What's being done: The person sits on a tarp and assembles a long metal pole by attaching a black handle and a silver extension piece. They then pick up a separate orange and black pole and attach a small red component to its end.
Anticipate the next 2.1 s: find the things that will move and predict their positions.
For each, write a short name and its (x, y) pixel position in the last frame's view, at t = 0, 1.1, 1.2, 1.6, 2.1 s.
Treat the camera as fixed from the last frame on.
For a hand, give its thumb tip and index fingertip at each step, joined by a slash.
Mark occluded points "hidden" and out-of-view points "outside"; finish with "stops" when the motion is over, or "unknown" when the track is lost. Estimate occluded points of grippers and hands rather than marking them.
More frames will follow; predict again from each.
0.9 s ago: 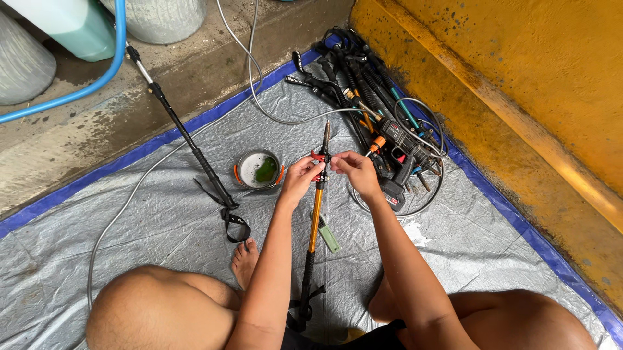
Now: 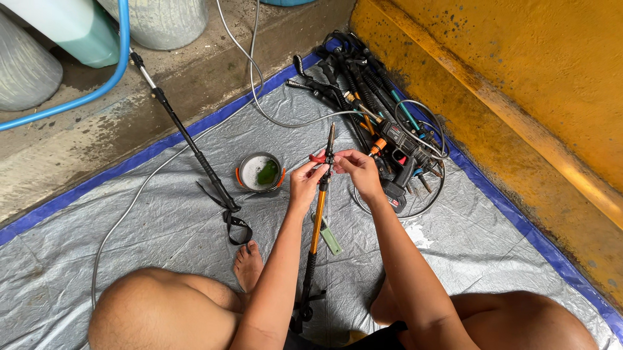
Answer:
orange and black trekking pole: (318, 215) (324, 217) (324, 217) (333, 223) (329, 209)
left hand: (331, 162)/(327, 152) (338, 180)/(337, 176) (338, 180)/(335, 176) (347, 186)/(346, 183) (330, 172)/(323, 170)
right hand: (334, 158)/(335, 155) (326, 161)/(330, 160) (326, 160)/(330, 159) (348, 145)/(355, 144) (333, 171)/(334, 168)

